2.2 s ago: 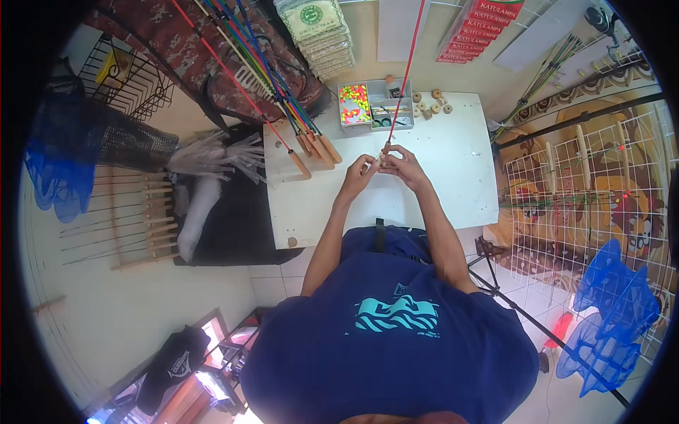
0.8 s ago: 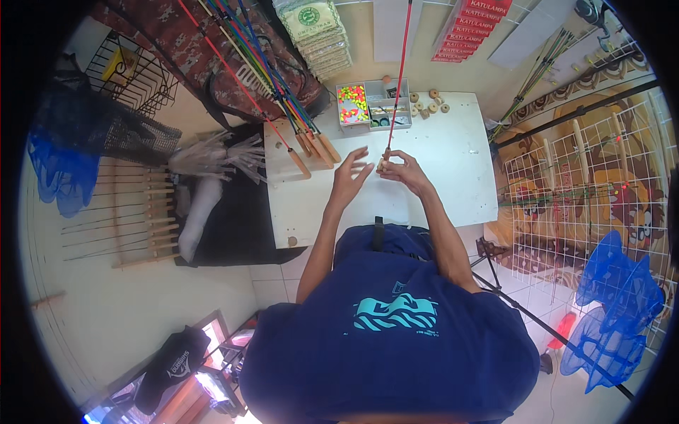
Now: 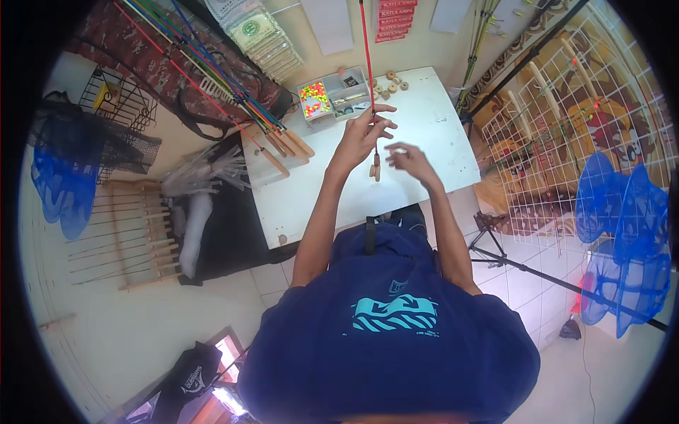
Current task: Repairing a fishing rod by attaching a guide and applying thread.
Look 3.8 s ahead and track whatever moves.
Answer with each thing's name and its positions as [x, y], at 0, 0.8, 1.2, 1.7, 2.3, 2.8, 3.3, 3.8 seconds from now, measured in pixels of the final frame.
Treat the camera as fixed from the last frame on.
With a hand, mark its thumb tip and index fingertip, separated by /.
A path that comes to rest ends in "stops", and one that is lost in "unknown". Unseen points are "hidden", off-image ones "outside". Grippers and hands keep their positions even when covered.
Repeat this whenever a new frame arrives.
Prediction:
red fishing rod with wooden handle: [370, 83] [523, 120] [516, 119] [528, 130] [525, 175] [514, 181] [524, 158] [532, 163]
left hand: [384, 121]/[390, 112] [482, 181]/[482, 153] [543, 138]/[539, 103] [571, 136]/[569, 122] [520, 181]/[522, 176] [506, 179]/[505, 171] [529, 162]/[531, 157] [532, 162]/[537, 157]
right hand: [391, 151]/[384, 148] [509, 142]/[502, 128] [495, 184]/[490, 174] [487, 210]/[483, 199] [533, 178]/[532, 164] [517, 174]/[515, 165] [511, 173]/[512, 165] [523, 172]/[521, 166]

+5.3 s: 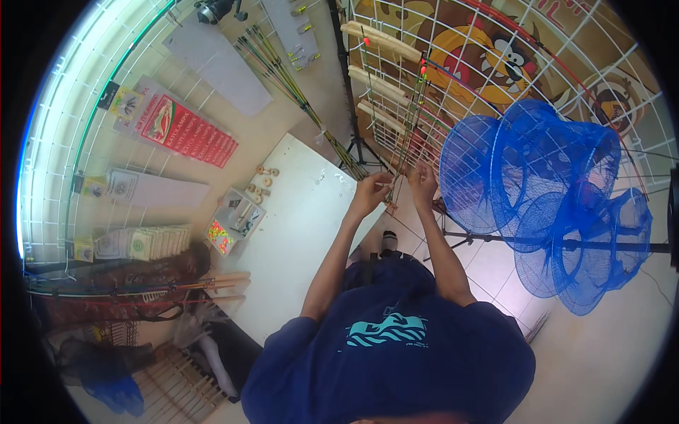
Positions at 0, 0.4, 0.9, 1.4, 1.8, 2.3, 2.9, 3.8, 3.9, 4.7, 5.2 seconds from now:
blue fishing rod with wooden handle: hidden hidden hidden [135, 314] [135, 314] [135, 314] [135, 314] [129, 313] [129, 314] [146, 261] [155, 232]
left hand: [391, 187]/[391, 177] [360, 213]/[361, 209] [303, 253]/[303, 248] [223, 295]/[222, 292] [181, 298]/[178, 298] [177, 291]/[174, 291] [179, 296]/[176, 296] [174, 289]/[171, 287] [174, 289]/[171, 287] [175, 303]/[171, 305] [232, 250]/[219, 242]
right hand: [416, 172]/[416, 162] [371, 219]/[367, 213] [326, 235]/[317, 228] [272, 257]/[265, 253] [228, 266]/[223, 262] [249, 261]/[242, 259] [202, 258]/[200, 253] [148, 289]/[148, 282] [148, 290]/[147, 284] [171, 238]/[168, 234] [181, 230]/[177, 224]

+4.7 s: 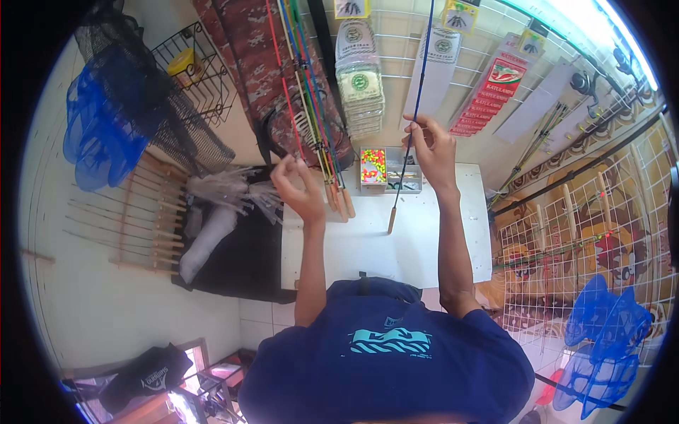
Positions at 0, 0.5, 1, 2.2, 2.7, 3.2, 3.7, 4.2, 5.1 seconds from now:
blue fishing rod with wooden handle: [416, 111] [423, 107] [420, 123] [423, 170] stops
small wooden line spool: [442, 177] [442, 177] [442, 177] [442, 177] [442, 177] [447, 192] [421, 228] [424, 234] [441, 246]
left hand: [304, 161]/[293, 157] [401, 192]/[396, 174] [403, 194]/[399, 174] [394, 242]/[376, 226] [399, 263]/[385, 255] [379, 266]/[373, 259] [412, 251]/[405, 226] [413, 250]/[414, 231] [422, 256]/[427, 241]
right hand: [413, 126]/[407, 119] [412, 132]/[411, 123] [413, 141]/[414, 130] [413, 238]/[420, 230] [433, 201]/[438, 185] [437, 204]/[435, 198] [415, 236]/[418, 230] [425, 243]/[429, 235] [436, 255]/[440, 247]

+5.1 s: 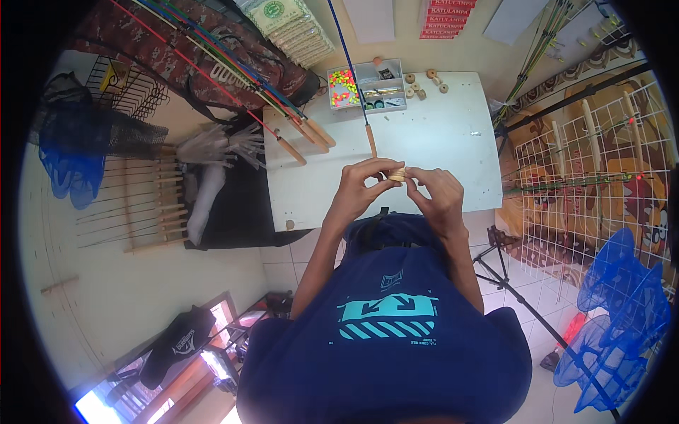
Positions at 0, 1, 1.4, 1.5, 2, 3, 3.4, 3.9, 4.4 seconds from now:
small wooden line spool: [397, 175] [399, 192] [397, 180] [395, 182] [390, 185] [379, 160] [381, 162] [378, 160] [362, 160]
thin rubber band: hidden hidden hidden hidden [401, 179] [424, 163] [424, 162] stops
left hand: [396, 184]/[400, 165] [396, 200]/[404, 184] [393, 182]/[393, 167] [392, 183]/[393, 171] [385, 177]/[391, 173] [375, 173]/[368, 153] [380, 175]/[371, 153] [378, 174]/[371, 154] [360, 170]/[355, 153]
right hand: [411, 182]/[413, 173] [409, 188]/[413, 184] [406, 180]/[408, 181] [407, 180]/[407, 182] [406, 182]/[405, 186] [418, 166]/[417, 161] [392, 171]/[394, 162] [398, 168]/[397, 161] [438, 150]/[436, 145]

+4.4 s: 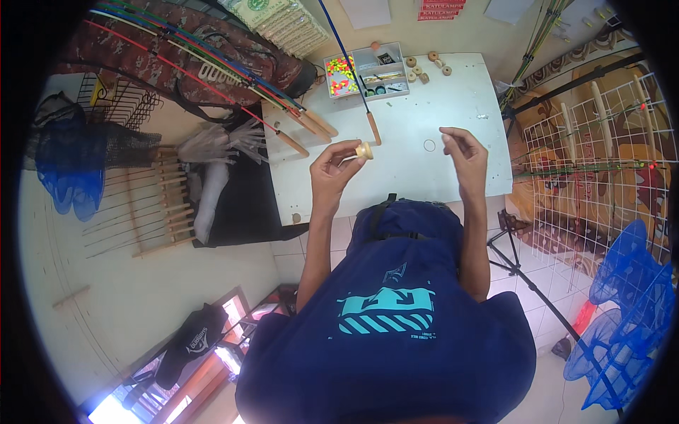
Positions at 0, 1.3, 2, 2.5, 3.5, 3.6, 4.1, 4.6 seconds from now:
small wooden line spool: [364, 152] hidden hidden hidden [337, 176] stops
left hand: [363, 161]/[356, 144] [347, 164]/[338, 154] [387, 154]/[388, 149] [379, 149]/[381, 134] [394, 166]/[388, 131] [393, 165]/[388, 130] [370, 138]/[369, 116] [340, 50]/[335, 35]
right hand: [444, 138]/[442, 132] [416, 147]/[418, 140] [405, 158]/[406, 148] [392, 160]/[390, 156] [398, 157]/[396, 157] [398, 154]/[396, 156] [391, 129]/[391, 127] [387, 82]/[389, 79]

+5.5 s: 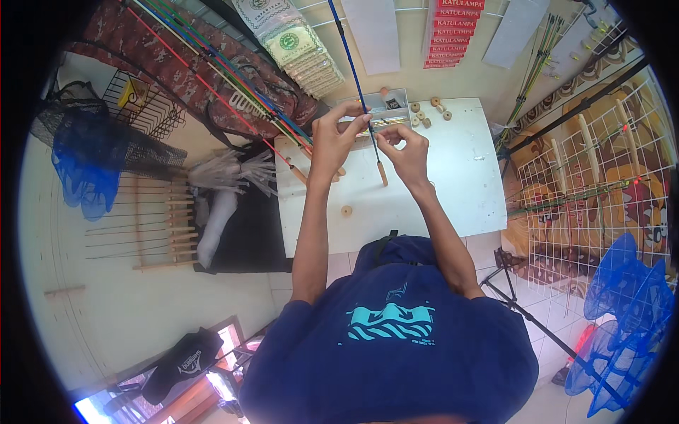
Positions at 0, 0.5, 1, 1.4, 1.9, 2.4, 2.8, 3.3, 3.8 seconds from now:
blue fishing rod with wooden handle: [361, 93] [370, 94] [378, 94] [379, 92] [376, 87] [371, 78] [382, 62] [384, 59] [389, 58]
left hand: [368, 117]/[367, 111] [373, 121]/[372, 113] [376, 124]/[377, 116] [379, 124]/[377, 116] [376, 123]/[377, 116] [377, 124]/[377, 117] [381, 129]/[383, 121] stops
right hand: [378, 139]/[382, 136] [382, 141]/[383, 138] [386, 144]/[387, 141] [387, 142]/[387, 140] [383, 138]/[382, 131] [409, 103]/[408, 103] [392, 62]/[392, 54] [406, 59]/[410, 50] [421, 47]/[425, 32]

